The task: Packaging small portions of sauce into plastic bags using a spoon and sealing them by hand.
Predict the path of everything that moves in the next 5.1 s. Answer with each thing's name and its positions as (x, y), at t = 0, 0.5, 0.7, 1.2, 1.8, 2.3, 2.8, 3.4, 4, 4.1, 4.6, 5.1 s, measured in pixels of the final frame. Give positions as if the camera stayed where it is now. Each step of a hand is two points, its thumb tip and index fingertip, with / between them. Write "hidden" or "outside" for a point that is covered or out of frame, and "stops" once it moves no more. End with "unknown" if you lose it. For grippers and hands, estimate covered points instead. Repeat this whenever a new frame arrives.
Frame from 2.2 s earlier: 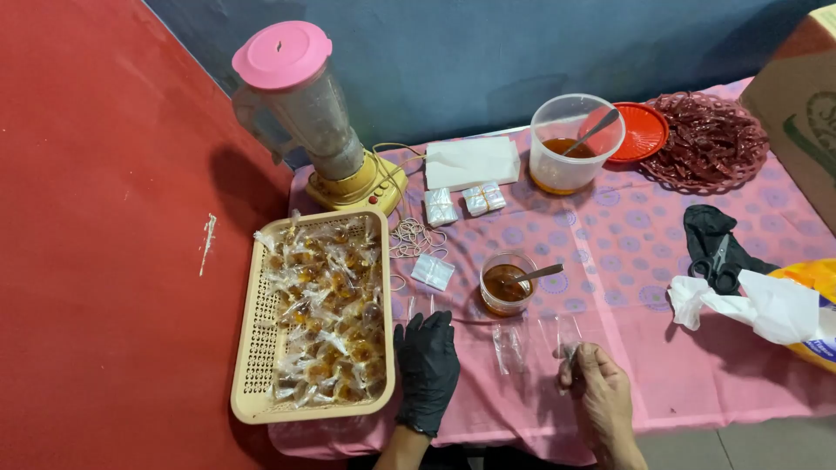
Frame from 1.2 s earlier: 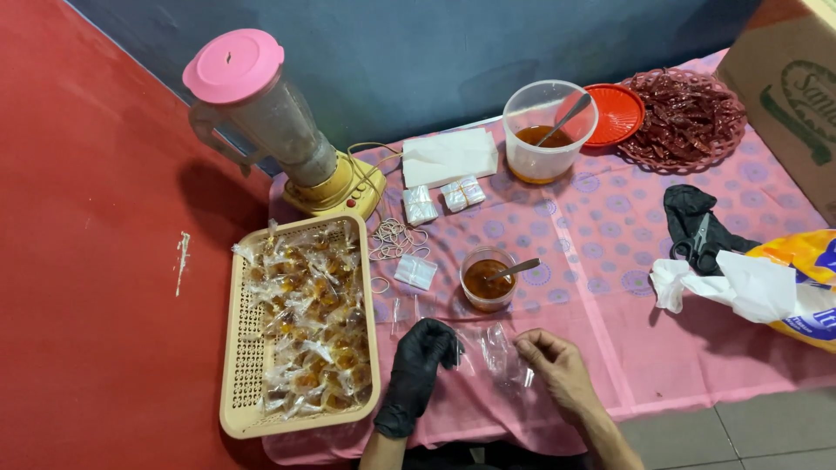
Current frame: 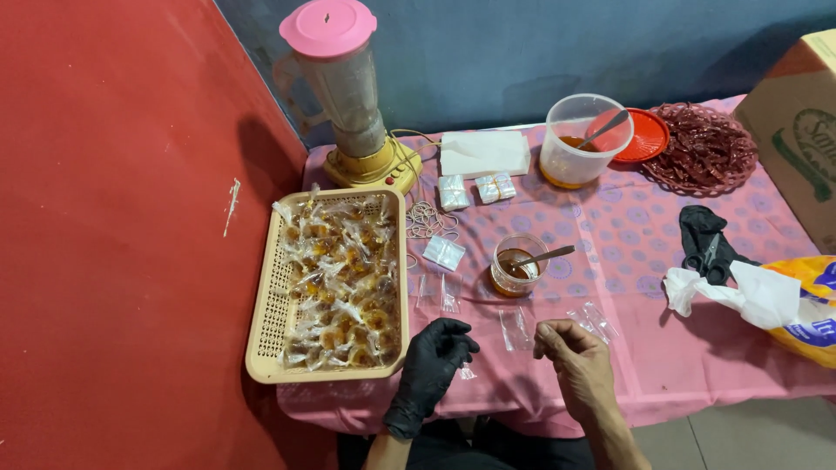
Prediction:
small clear plastic bag: (466, 366) (479, 370) (510, 333) (512, 333) (501, 343) (497, 339) (497, 338) (504, 332) (506, 341) (502, 346) (492, 324) (481, 324)
left hand: (463, 345)/(468, 331) (459, 326)/(457, 320) (497, 332)/(479, 305) (494, 324)/(491, 299) (497, 331)/(499, 307) (488, 321)/(487, 319) (492, 314)/(495, 319) (491, 311)/(475, 310) (490, 327)/(480, 318) (506, 343)/(496, 327) (498, 333)/(486, 316) (466, 321)/(470, 309)
right hand: (541, 330)/(538, 333) (544, 324)/(548, 341) (524, 330)/(516, 325) (525, 326)/(525, 349) (514, 332)/(511, 321) (509, 331)/(506, 332) (507, 327)/(495, 320) (503, 324)/(510, 332) (507, 330)/(504, 330) (501, 334)/(502, 338) (497, 333)/(500, 335) (497, 336)/(499, 343)

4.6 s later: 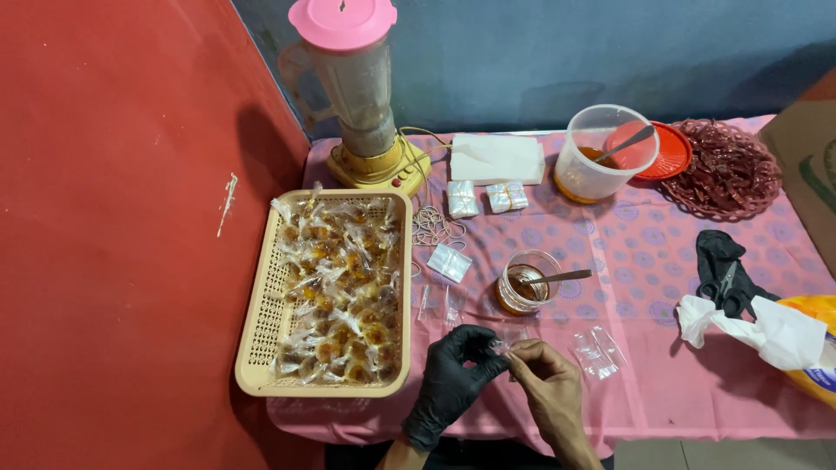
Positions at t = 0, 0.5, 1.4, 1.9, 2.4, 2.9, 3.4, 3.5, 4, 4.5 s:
left hand: (507, 359)/(494, 339) (473, 343)/(478, 331) (477, 345)/(475, 339) (496, 362)/(483, 343) (499, 363)/(490, 348) (486, 340)/(483, 343) (477, 327)/(492, 315) (495, 338)/(502, 342) (489, 337)/(496, 335) (484, 341)/(486, 343)
right hand: (505, 358)/(508, 360) (505, 362)/(507, 370) (492, 361)/(502, 353) (506, 360)/(511, 335) (506, 346)/(525, 321) (500, 356)/(502, 357) (498, 356)/(496, 361) (506, 350)/(497, 355) (504, 358)/(495, 350) (505, 361)/(504, 352)

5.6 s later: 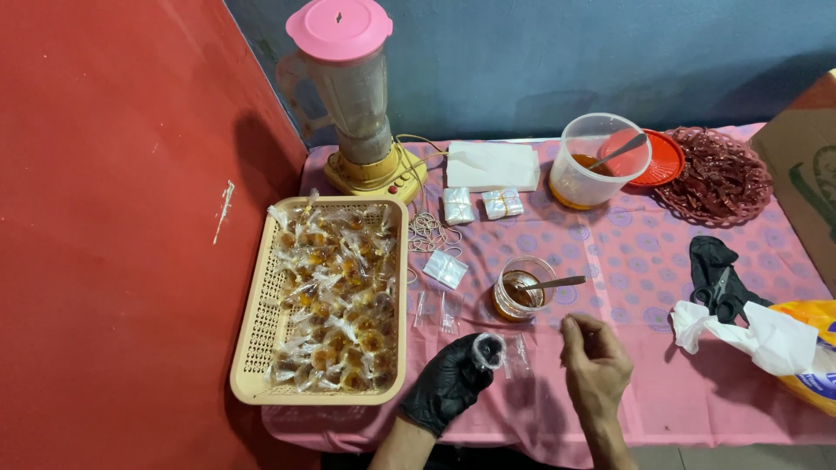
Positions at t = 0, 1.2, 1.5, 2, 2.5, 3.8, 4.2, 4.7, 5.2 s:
small clear plastic bag: (487, 351) (473, 321) (475, 313) (485, 304) (486, 297) (497, 300) (491, 290) (486, 295) (484, 297)
metal spoon: (553, 283) (552, 286) (565, 283) (572, 279) (578, 277) (548, 287) (575, 274) (553, 295) (569, 286)
left hand: (479, 348)/(487, 337) (478, 324)/(476, 308) (470, 308)/(476, 300) (483, 299)/(487, 292) (485, 290)/(486, 287) (503, 297)/(512, 282) (501, 304)/(499, 279) (494, 315)/(495, 284) (481, 289)/(483, 283)
right hand: (567, 323)/(566, 319) (583, 270)/(567, 277) (615, 265)/(595, 274) (634, 264)/(616, 272) (636, 262)/(618, 267) (602, 281)/(586, 279) (626, 267)/(611, 269) (577, 287)/(563, 289) (620, 276)/(607, 280)

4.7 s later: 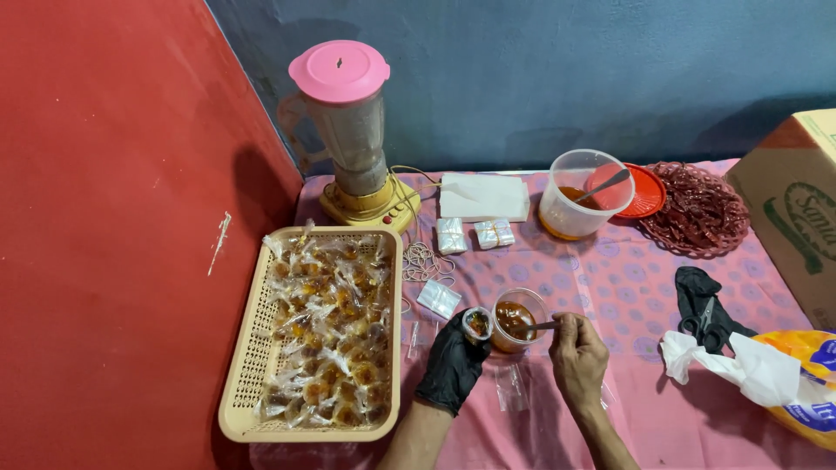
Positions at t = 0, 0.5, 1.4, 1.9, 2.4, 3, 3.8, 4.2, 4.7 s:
small clear plastic bag: (477, 324) (475, 326) (478, 327) (489, 329) (488, 327) (487, 328) (490, 319) (483, 333) (494, 349)
metal spoon: (542, 325) (558, 316) (566, 312) (546, 315) (540, 327) (535, 330) (574, 311) (544, 319) (545, 320)
left hand: (485, 345)/(485, 313) (472, 318)/(474, 312) (473, 321)/(477, 314) (502, 343)/(497, 314) (498, 339)/(490, 313) (500, 337)/(491, 312) (488, 319)/(492, 306) (494, 350)/(490, 318) (503, 357)/(505, 336)
right hand: (565, 317)/(551, 319) (606, 306)/(594, 310) (617, 298)/(605, 305) (591, 308)/(576, 305) (596, 334)/(581, 331) (590, 344)/(576, 333) (646, 298)/(622, 302) (572, 319)/(593, 301) (498, 368)/(502, 352)

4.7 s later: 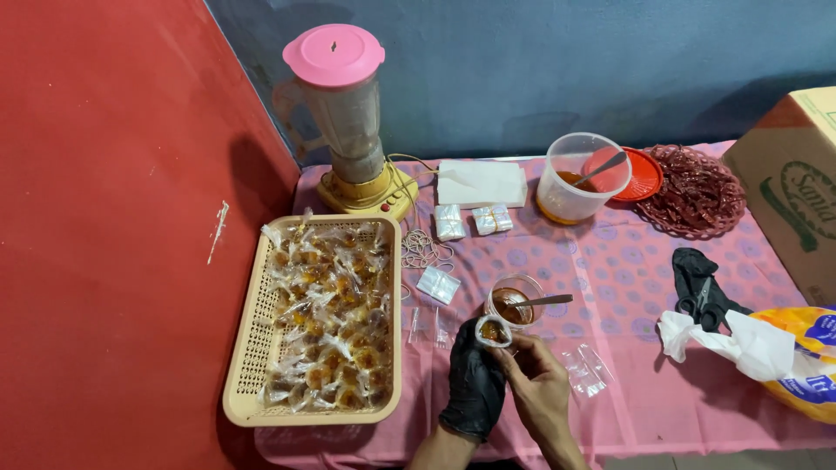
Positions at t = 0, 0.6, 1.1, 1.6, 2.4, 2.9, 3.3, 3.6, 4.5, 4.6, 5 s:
small clear plastic bag: (492, 333) (507, 331) (516, 338) (516, 342) (517, 353) (532, 349) (542, 353) (547, 347) (533, 348) (526, 350) (514, 349)
left hand: (502, 340)/(503, 320) (496, 336)/(499, 330) (525, 348)/(521, 326) (515, 337)/(512, 325) (536, 360)/(524, 316) (524, 352)/(517, 344) (535, 356)/(533, 349) (529, 354)/(529, 351) (541, 362)/(535, 360) (535, 358)/(531, 355) (526, 356)/(522, 353)
right hand: (497, 352)/(500, 336) (516, 347)/(508, 339) (533, 347)/(521, 355) (522, 357)/(521, 352) (529, 355)/(527, 353) (524, 362)/(524, 343) (528, 354)/(525, 345) (536, 345)/(534, 345) (549, 334)/(547, 338) (540, 344)/(542, 320) (577, 337)/(561, 331)

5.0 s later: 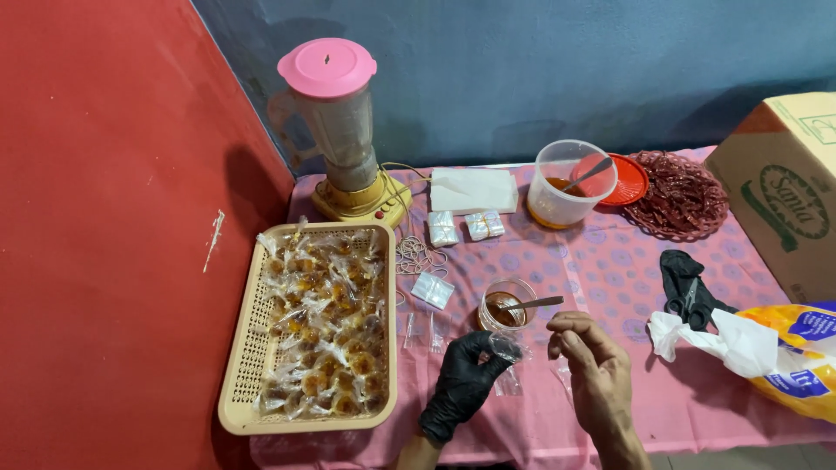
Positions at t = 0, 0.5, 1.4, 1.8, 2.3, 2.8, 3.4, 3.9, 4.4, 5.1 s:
small clear plastic bag: (506, 349) (502, 344) (502, 342) (493, 344) (501, 336) (525, 332) (490, 292) (499, 294) (496, 292) (502, 305)
left hand: (518, 355)/(514, 352) (493, 342)/(488, 344) (512, 353)/(506, 349) (494, 356)/(511, 318) (500, 330)/(520, 327) (517, 336)/(554, 321) (487, 282)/(494, 304) (499, 284)/(514, 299) stops
right hand: (566, 334)/(551, 329) (553, 341)/(556, 321) (502, 343)/(500, 338) (505, 347)/(499, 343) (515, 321)/(504, 325) (555, 294)/(527, 308) (513, 322)/(505, 319) (504, 315)/(515, 293) (491, 317)/(512, 290) (531, 298)/(529, 287)

